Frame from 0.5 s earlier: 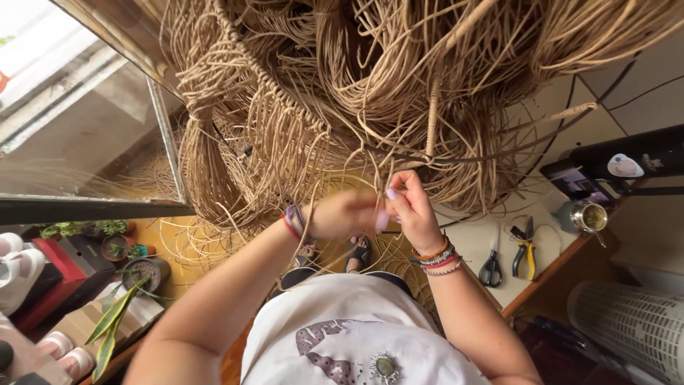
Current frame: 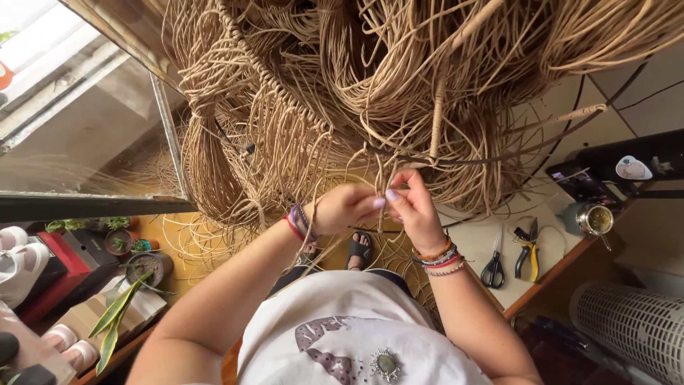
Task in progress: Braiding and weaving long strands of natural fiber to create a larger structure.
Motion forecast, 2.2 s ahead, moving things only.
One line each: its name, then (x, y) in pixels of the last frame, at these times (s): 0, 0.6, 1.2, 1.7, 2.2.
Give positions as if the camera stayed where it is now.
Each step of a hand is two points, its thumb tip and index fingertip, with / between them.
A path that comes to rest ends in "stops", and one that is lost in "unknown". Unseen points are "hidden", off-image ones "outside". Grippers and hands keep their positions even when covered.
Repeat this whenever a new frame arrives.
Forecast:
long tan fiber strand: (347, 178) (314, 154) (295, 85) (290, 88) (345, 159)
tan fiber strand: (383, 192) (361, 190) (382, 183) (381, 192) (379, 174)
left hand: (378, 211)/(372, 221) (332, 141)/(352, 173) (319, 73)/(330, 111) (319, 58)/(328, 89) (332, 214)/(356, 229)
right hand: (393, 190)/(393, 183) (367, 191)/(358, 186) (387, 197)/(374, 197) (382, 207)/(371, 209) (378, 173)/(357, 170)

